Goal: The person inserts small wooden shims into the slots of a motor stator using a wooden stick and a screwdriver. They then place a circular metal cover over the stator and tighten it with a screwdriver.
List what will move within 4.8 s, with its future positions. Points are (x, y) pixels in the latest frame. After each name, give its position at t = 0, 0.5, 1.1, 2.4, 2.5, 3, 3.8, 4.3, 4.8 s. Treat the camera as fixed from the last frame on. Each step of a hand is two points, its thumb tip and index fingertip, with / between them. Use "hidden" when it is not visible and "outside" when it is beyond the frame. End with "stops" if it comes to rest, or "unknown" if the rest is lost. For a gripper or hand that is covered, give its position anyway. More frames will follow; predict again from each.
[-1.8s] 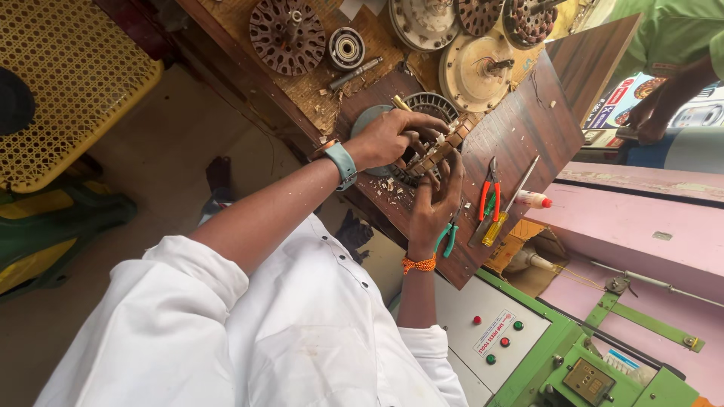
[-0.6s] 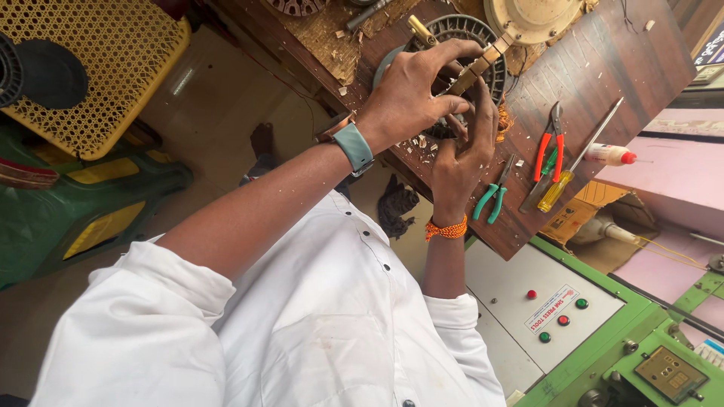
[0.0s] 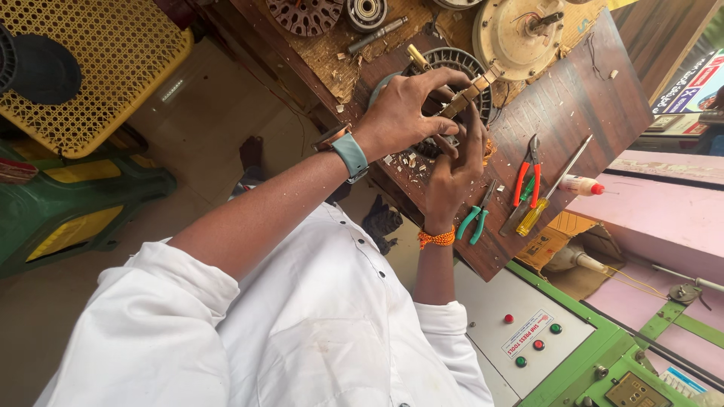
slotted motor stator with shaft: (460, 103) (459, 107) (460, 112) (459, 128) (461, 129) (453, 130) (443, 116) (456, 115) (455, 116)
left hand: (457, 132)/(467, 83) (458, 138)/(468, 80) (453, 95)/(457, 92) (439, 126)/(454, 117) (445, 126)/(454, 117) (439, 104)/(444, 110) (439, 111)/(447, 102) (445, 114)/(448, 108) (444, 104)/(445, 103)
right hand: (446, 154)/(474, 102) (445, 159)/(467, 108) (436, 170)/(479, 120) (430, 178)/(471, 131) (428, 178)/(472, 132) (429, 198)/(470, 139) (399, 173)/(458, 127) (403, 174)/(463, 130) (417, 171)/(488, 138)

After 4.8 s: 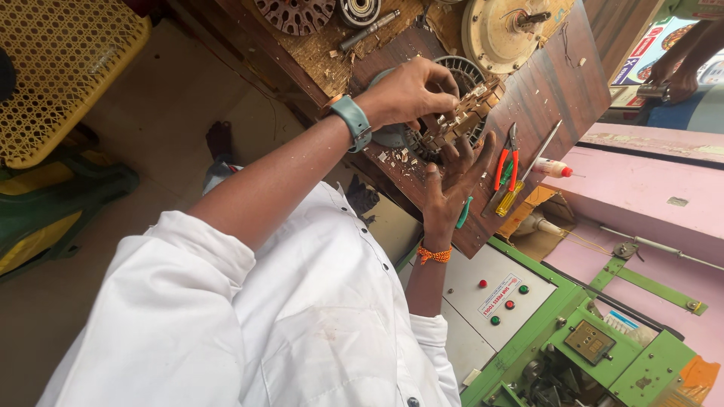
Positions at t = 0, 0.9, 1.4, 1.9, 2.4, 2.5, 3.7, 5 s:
left hand: (456, 105)/(454, 102) (471, 120)/(476, 106) (461, 101)/(461, 99) (463, 117)/(469, 108) (445, 113)/(461, 100) (444, 119)/(461, 106) (457, 146)/(481, 100) (463, 142)/(490, 84)
right hand: (429, 165)/(494, 135) (437, 170)/(481, 129) (432, 169)/(475, 132) (432, 169)/(471, 131) (434, 169)/(471, 131) (434, 168)/(471, 131) (436, 168)/(477, 123) (442, 176)/(477, 121)

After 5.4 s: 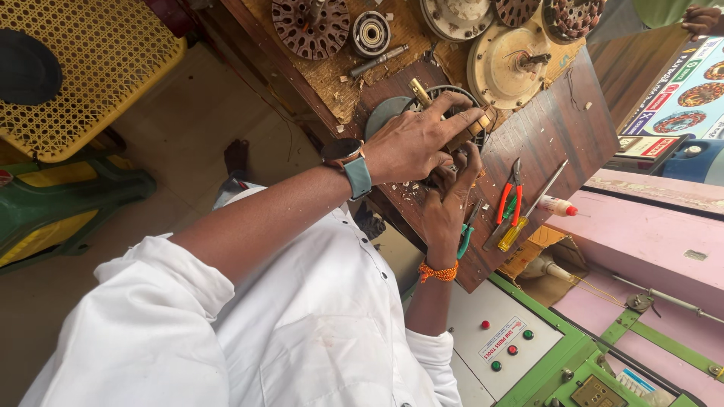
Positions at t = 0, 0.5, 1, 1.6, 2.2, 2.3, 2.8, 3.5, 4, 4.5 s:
slotted motor stator with shaft: (462, 132) (453, 137) (453, 136) (453, 136) (449, 137) (451, 137) (457, 136) (450, 141) stops
left hand: (448, 164)/(477, 107) (450, 123)/(459, 109) (440, 118)/(441, 112) (444, 122)/(464, 110) (435, 104)/(437, 109) (436, 105)/(440, 104) (444, 161)/(469, 114) (428, 178)/(447, 126) (455, 157)/(471, 114) (453, 152)/(461, 124)
right hand: (432, 196)/(467, 141) (418, 182)/(474, 139) (424, 188)/(469, 143) (429, 188)/(466, 138) (418, 189)/(466, 143) (420, 193)/(461, 143) (430, 199)/(461, 145) (423, 201)/(459, 154) (427, 204)/(462, 148) (421, 207)/(458, 153)

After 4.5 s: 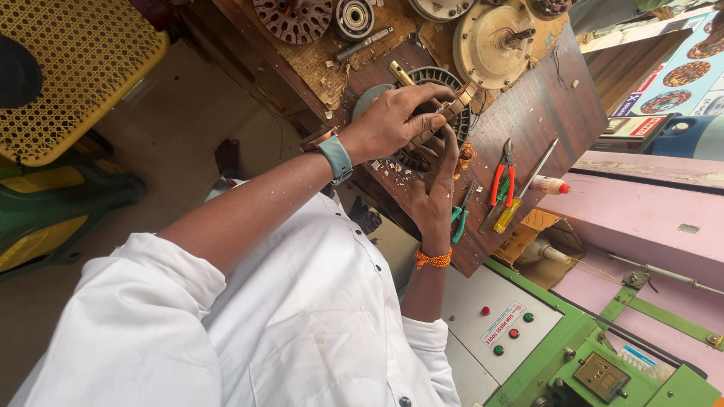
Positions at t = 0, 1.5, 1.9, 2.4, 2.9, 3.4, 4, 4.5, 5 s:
left hand: (445, 122)/(452, 94) (425, 86)/(439, 88) (448, 125)/(462, 60) (457, 103)/(464, 78) (441, 105)/(459, 34) (445, 109)/(466, 42) (444, 93)/(448, 66) (453, 39)/(450, 55) (417, 154)/(436, 99)
right hand: (416, 183)/(450, 124) (433, 158)/(469, 122) (437, 163)/(468, 111) (423, 156)/(472, 107) (405, 163)/(466, 119) (399, 159)/(461, 121) (400, 162)/(462, 123) (619, 206)/(654, 174) (428, 155)/(447, 125)

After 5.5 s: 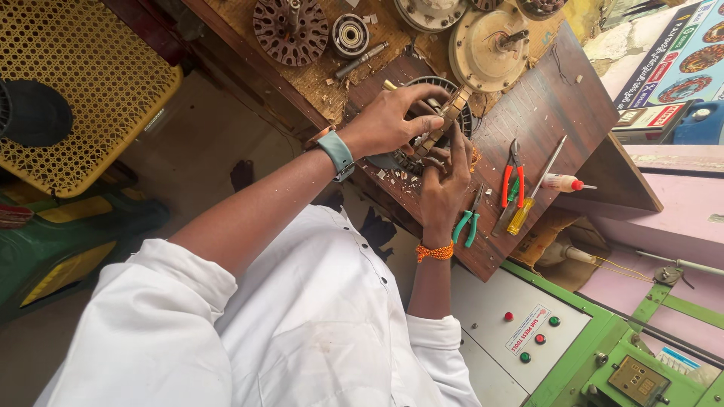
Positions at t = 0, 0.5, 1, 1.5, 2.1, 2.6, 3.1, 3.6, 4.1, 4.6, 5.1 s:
left hand: (438, 119)/(449, 92) (437, 111)/(437, 105) (420, 92)/(422, 93) (445, 96)/(447, 78) (441, 93)/(444, 83) (448, 99)/(450, 91) (452, 96)/(453, 88) (440, 91)/(436, 85) (432, 171)/(446, 102) (441, 160)/(454, 100) (427, 111)/(446, 95)
right hand: (432, 167)/(454, 120) (430, 160)/(456, 120) (424, 167)/(473, 123) (440, 168)/(464, 108) (436, 158)/(464, 104) (431, 159)/(467, 107) (432, 158)/(470, 109) (433, 160)/(474, 108) (435, 176)/(461, 131) (437, 176)/(462, 124) (431, 182)/(463, 125)

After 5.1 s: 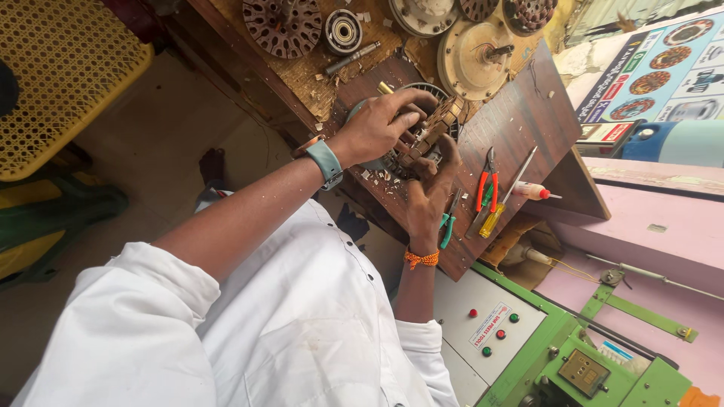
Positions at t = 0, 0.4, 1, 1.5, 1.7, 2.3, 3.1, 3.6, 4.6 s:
left hand: (415, 118)/(433, 104) (412, 122)/(440, 109) (444, 141)/(466, 80) (438, 146)/(447, 63) (439, 147)/(457, 81) (425, 117)/(434, 96) (443, 113)/(442, 114) (449, 118)/(446, 115) (439, 111)/(434, 113)
right hand: (413, 186)/(447, 134) (419, 188)/(450, 132) (432, 177)/(468, 115) (428, 167)/(459, 122) (432, 163)/(461, 119) (419, 178)/(460, 123) (410, 170)/(457, 125) (411, 169)/(457, 126) (416, 175)/(442, 135)

